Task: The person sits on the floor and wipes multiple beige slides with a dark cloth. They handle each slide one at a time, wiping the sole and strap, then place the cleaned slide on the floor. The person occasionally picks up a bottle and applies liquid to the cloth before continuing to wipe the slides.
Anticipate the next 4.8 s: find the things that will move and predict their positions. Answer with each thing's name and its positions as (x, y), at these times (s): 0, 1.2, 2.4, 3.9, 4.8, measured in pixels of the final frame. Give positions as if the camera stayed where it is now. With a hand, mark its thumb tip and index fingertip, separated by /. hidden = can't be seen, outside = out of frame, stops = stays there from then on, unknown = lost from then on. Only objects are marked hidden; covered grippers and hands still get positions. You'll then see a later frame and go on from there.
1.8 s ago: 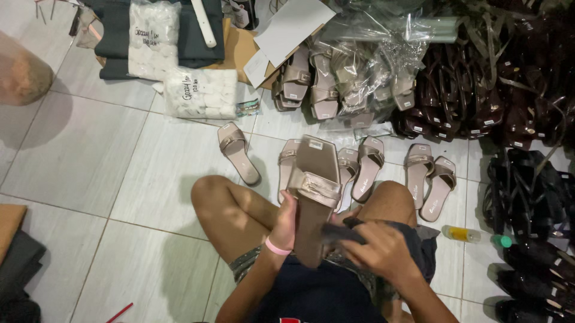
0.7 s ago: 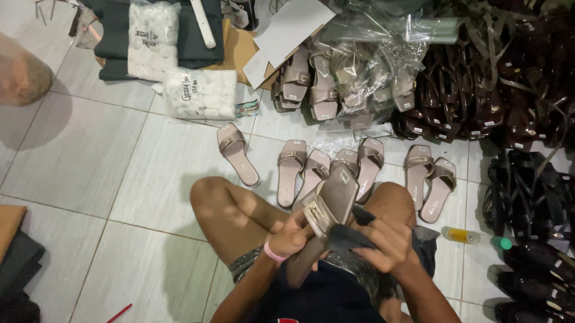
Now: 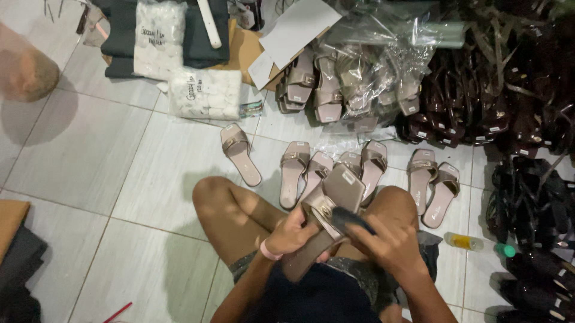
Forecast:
beige slide with buckle strap: (325, 218) (229, 154) (228, 149) stops
dark cloth: (395, 247) (377, 239) (396, 245) (391, 235) (390, 227)
bunch of clear plastic sheets: (388, 48) (388, 48) (388, 48) (388, 48) outside
left hand: (323, 223)/(326, 203) (248, 149)/(237, 142) (319, 195)/(298, 174) (371, 95)/(377, 54) (383, 38)/(385, 21)
right hand: (352, 233)/(350, 225) (369, 225)/(373, 218) (378, 220)/(383, 215) (401, 203)/(411, 202) (391, 201)/(399, 200)

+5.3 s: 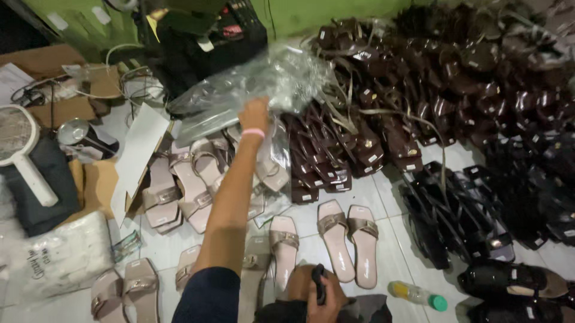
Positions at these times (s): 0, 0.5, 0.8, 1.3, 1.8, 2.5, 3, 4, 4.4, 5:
beige slide with buckle strap: (269, 163) (269, 163) (269, 163) (269, 163) (269, 163) (277, 165) (252, 312) outside outside outside
dark cloth: (346, 310) (349, 307) (352, 311) (350, 311) (333, 320) (333, 322) outside outside stops
small bottle with green cap: (416, 295) (416, 295) (416, 295) (416, 295) (416, 295) (416, 295) (416, 295) (416, 295) (416, 295) (455, 303)
bunch of clear plastic sheets: (256, 94) (360, 79) (342, 106) (348, 103) stops
left hand: (265, 111)/(267, 98) (373, 101)/(380, 90) (350, 148)/(352, 123) (303, 231)/(309, 194) (299, 169)/(289, 168) (272, 151)/(239, 144) outside/(239, 316) outside/(194, 313) outside outside
right hand: (313, 282)/(322, 276) (315, 279)/(321, 273) (313, 281)/(320, 273) (315, 276)/(322, 269) (316, 281)/(322, 276) (318, 275)/(324, 270) (330, 271)/(332, 268) (425, 296)/(452, 294) (410, 289)/(429, 293) outside/(455, 304)

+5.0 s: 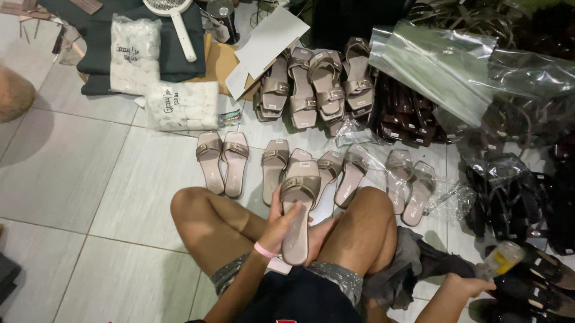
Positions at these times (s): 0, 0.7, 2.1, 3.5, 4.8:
beige slide with buckle strap: (298, 208) (297, 190) (298, 201) (286, 198) (291, 229)
dark cloth: (409, 266) (407, 264) (370, 255) (362, 259) (360, 234)
small bottle with green cap: (499, 261) (456, 237) (437, 244) stops
left hand: (299, 205)/(289, 183) (281, 204)/(274, 167) (275, 198)/(280, 176) (259, 193)/(272, 173) (292, 216)/(294, 205)
right hand: (514, 282)/(500, 260) (471, 236)/(493, 239) (320, 238)/(315, 224) (311, 288)/(316, 276) (315, 222)/(329, 208)

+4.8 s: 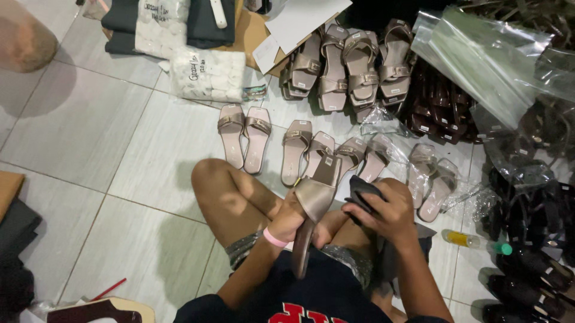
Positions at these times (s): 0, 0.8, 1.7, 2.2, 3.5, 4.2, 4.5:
beige slide with buckle strap: (314, 211) (322, 210) (316, 216) (303, 222) (172, 163) stops
beige slide with buckle strap: (302, 198) (302, 198) (302, 198) (302, 198) (302, 198) (283, 211) (256, 208)
dark cloth: (391, 224) (391, 234) (387, 234) (384, 238) (393, 243) (420, 258) (416, 261)
left hand: (317, 198)/(320, 187) (317, 213)/(326, 181) (317, 223)/(312, 178) (320, 226)/(311, 177) (174, 156)/(148, 152) (272, 217)/(263, 193) (247, 180)/(242, 160)
right hand: (344, 207)/(361, 194) (358, 212)/(364, 203) (354, 217)/(360, 206) (366, 214)/(369, 208) (422, 218)/(433, 208) (502, 263)/(536, 263) (483, 255)/(511, 255)

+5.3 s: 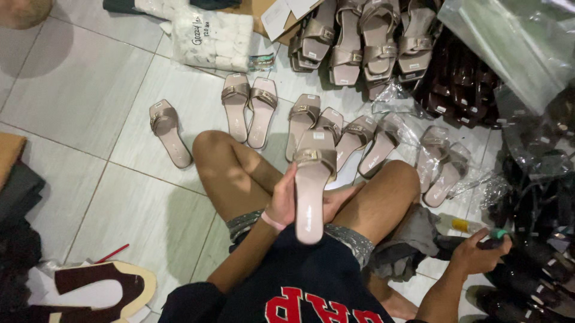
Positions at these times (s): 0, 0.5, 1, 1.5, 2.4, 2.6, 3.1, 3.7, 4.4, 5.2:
beige slide with buckle strap: (313, 184) (313, 169) (303, 171) (320, 174) (329, 204) (335, 210) (338, 213) (344, 209) (347, 219) (319, 201)
dark cloth: (413, 247) (421, 247) (419, 251) (419, 242) (398, 228) (397, 227) (397, 234) (403, 238) (406, 236) (393, 226)
small bottle with green cap: (474, 229) (505, 254) (494, 250) (475, 232) stops
left hand: (292, 161)/(319, 159) (294, 147)/(328, 140) (288, 154)/(318, 136) (330, 182)/(317, 141) (328, 213)/(329, 170) (330, 221)/(330, 176) (332, 222)/(332, 180) (328, 216)/(322, 175) (328, 224)/(329, 182) (317, 213)/(315, 171)
right hand: (487, 230)/(512, 235) (528, 287)/(519, 279) (533, 266)/(558, 284) (493, 248)/(513, 243) (416, 214)/(417, 200) (380, 210)/(380, 196) (392, 215)/(364, 193) (380, 202)/(362, 184) (363, 196)/(348, 176) (382, 205)/(387, 190)

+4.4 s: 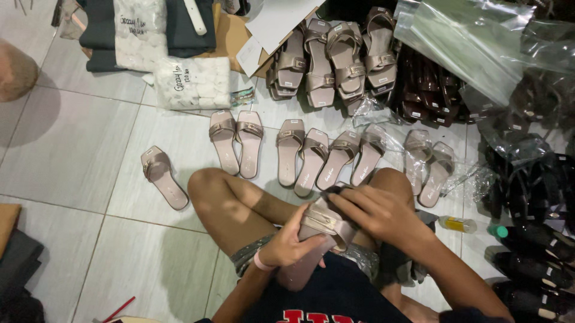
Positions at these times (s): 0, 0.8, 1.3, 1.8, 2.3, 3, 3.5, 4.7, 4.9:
beige slide with buckle strap: (318, 233) (312, 220) (312, 224) (316, 226) (313, 221) (318, 216) stops
dark cloth: (395, 244) (384, 235) (387, 237) (391, 236) (388, 237) (390, 240) (386, 239) (384, 238) (392, 239)
left hand: (322, 241)/(318, 200) (309, 232)/(303, 191) (308, 233)/(306, 194) (307, 225)/(315, 205) (306, 230)/(299, 185) (316, 233)/(307, 195) (314, 226)/(303, 193) (313, 228)/(314, 203) (309, 232)/(311, 204)
right hand: (350, 210)/(333, 192) (371, 216)/(373, 201) (343, 237)/(336, 232) (350, 210)/(347, 204) (342, 230)/(336, 226) (346, 214)/(342, 205) (337, 241)/(326, 229) (356, 212)/(352, 206) (337, 227)/(319, 213)

